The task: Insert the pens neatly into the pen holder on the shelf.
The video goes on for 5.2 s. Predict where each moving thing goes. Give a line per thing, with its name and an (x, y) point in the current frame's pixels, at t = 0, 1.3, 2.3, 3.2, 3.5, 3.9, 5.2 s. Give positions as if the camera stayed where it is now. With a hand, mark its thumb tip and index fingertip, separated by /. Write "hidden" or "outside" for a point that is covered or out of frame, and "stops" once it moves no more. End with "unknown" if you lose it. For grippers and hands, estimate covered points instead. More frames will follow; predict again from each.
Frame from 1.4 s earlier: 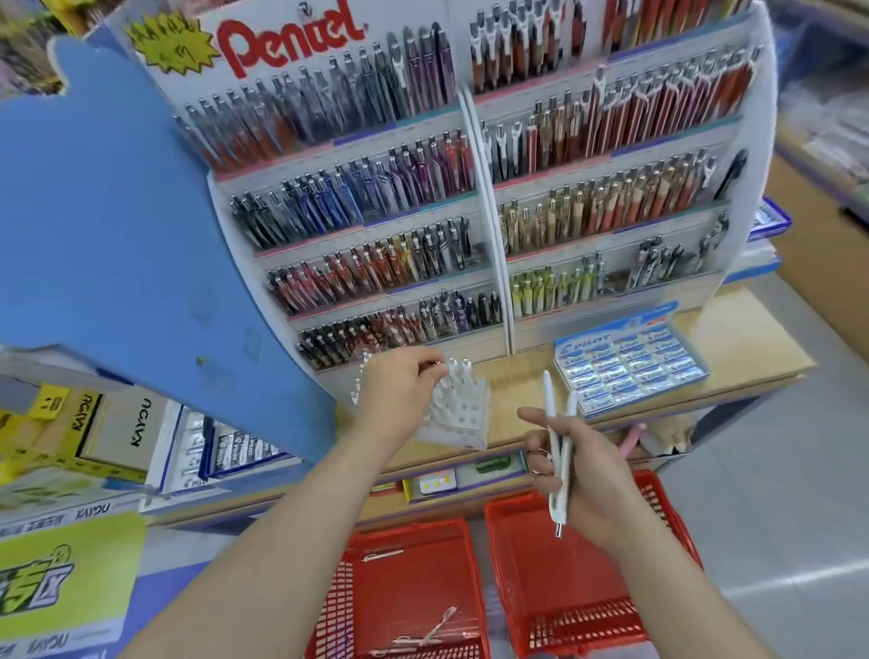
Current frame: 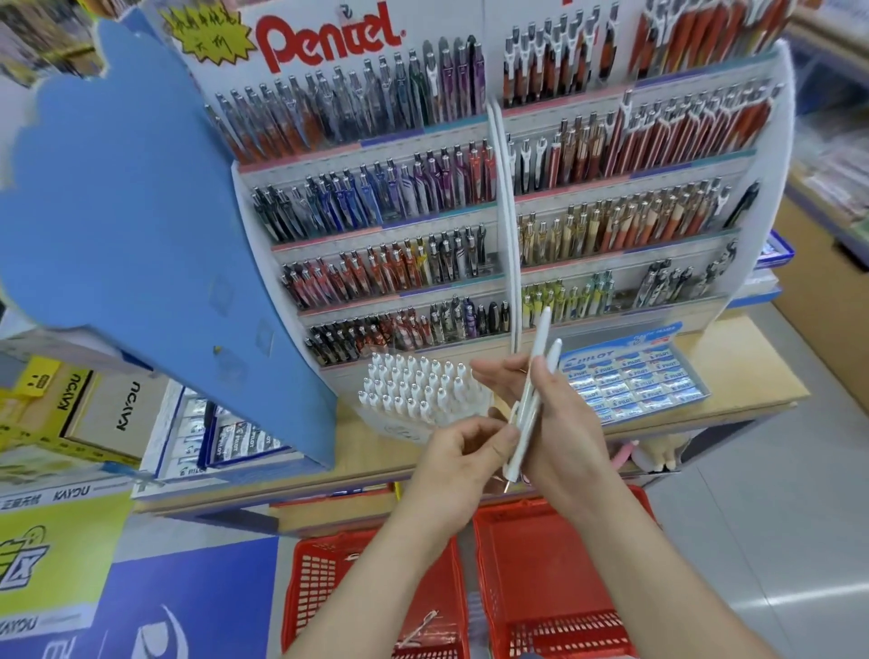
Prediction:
white pen: (531, 414) (448, 396) (458, 392) hidden hidden hidden hidden
white pen: (532, 374) (527, 439) (519, 412) (449, 372) (466, 385) (475, 379) hidden
left hand: (515, 429)/(523, 443) (429, 372)/(433, 376) (461, 384)/(458, 382) (429, 349)/(435, 350) (461, 361)/(458, 359) (477, 369)/(473, 369) outside
right hand: (530, 356)/(504, 366) (496, 418)/(497, 413) (533, 392)/(523, 404) (495, 409)/(504, 411) (477, 418)/(486, 418) (479, 420)/(487, 422) (342, 606)/(330, 607)

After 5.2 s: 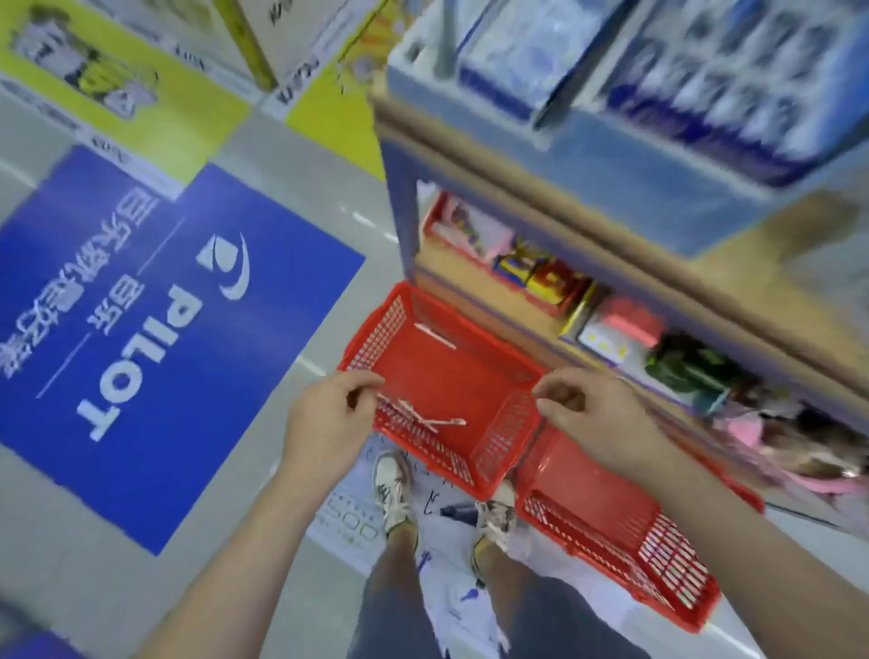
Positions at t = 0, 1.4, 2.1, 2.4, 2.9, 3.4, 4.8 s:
white pen: (417, 417) (437, 342) (412, 344) (403, 350) (400, 363) (426, 378) hidden
white pen: (392, 405) (440, 333) (415, 348) (407, 357) (415, 366) (484, 400) outside
white pen: (434, 336) (434, 336) (434, 336) (393, 398) (451, 385) (536, 390) outside
white pen: (443, 421) (468, 364) (399, 391) (392, 395) (451, 375) (547, 368) outside
left hand: (368, 387)/(386, 381) (425, 340)/(435, 326) (407, 350)/(405, 355) (395, 361)/(402, 362) (408, 374)/(411, 374) (422, 388)/(436, 405) unknown
right hand: (537, 409)/(530, 402) (463, 377)/(455, 374) (398, 404)/(405, 402) (401, 399)/(404, 393) (438, 390)/(439, 386) (515, 369)/(512, 381) outside

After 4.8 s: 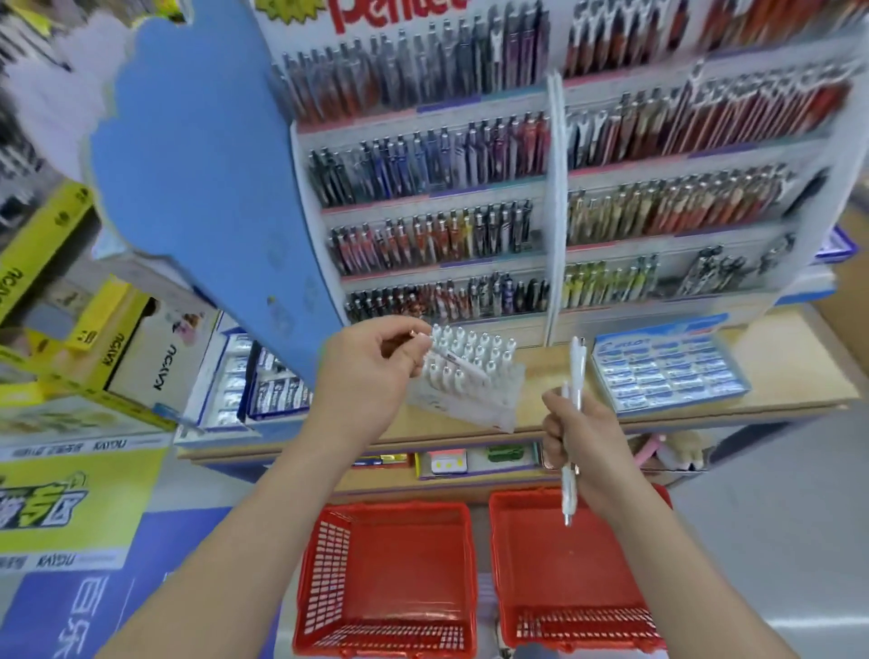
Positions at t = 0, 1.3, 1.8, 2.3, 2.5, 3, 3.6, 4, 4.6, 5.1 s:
white pen: (455, 360) (476, 374) (478, 375) hidden hidden hidden hidden hidden hidden hidden
white pen: (570, 448) (539, 442) (535, 440) (546, 410) (517, 392) (492, 372) (501, 370) (495, 368) hidden hidden
white pen: (576, 401) (550, 386) (556, 383) (574, 391) (596, 379) (583, 379) (567, 370) (555, 363) (518, 366) (498, 367)
white pen: (580, 394) (550, 397) (552, 396) (589, 388) (596, 383) (583, 397) (581, 399) (583, 395) (564, 392) (561, 405)
left hand: (421, 335)/(432, 331) (475, 360)/(473, 366) (478, 368)/(477, 370) (528, 435)/(527, 425) (483, 403)/(490, 390) (467, 348)/(474, 350) (508, 366)/(497, 376) (507, 348)/(506, 345) (488, 353)/(492, 349) (475, 344)/(477, 347)
right hand: (544, 397)/(549, 403) (509, 400)/(521, 404) (509, 400)/(521, 405) (580, 364)/(563, 376) (576, 363)/(565, 377) (560, 394)/(547, 381) (553, 395)/(540, 390) (546, 397)/(535, 396) (527, 400)/(526, 406) (556, 405)/(535, 399)

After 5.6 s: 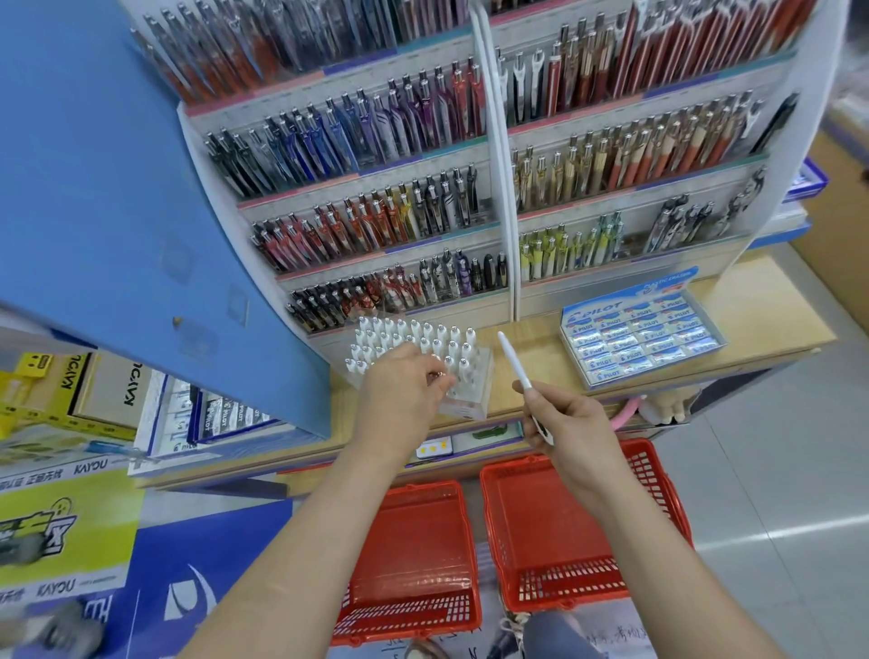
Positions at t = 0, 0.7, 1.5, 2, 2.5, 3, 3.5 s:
clear plastic pen holder: (422, 367) (422, 367) (422, 367) (422, 367) (422, 367) (414, 349) (425, 347)
white pen: (525, 387) (528, 373) (445, 371) (456, 375) hidden hidden hidden
left hand: (452, 371)/(449, 371) (479, 387)/(494, 387) (427, 352)/(430, 349) (460, 369)/(456, 373) (458, 362)/(450, 350) (374, 354)/(357, 332) (383, 343)/(359, 322)
right hand: (525, 392)/(509, 386) (509, 376)/(508, 378) (501, 387)/(500, 382) (484, 395)/(481, 397) (480, 382)/(483, 386) (497, 341)/(497, 355) (582, 377)/(581, 372)

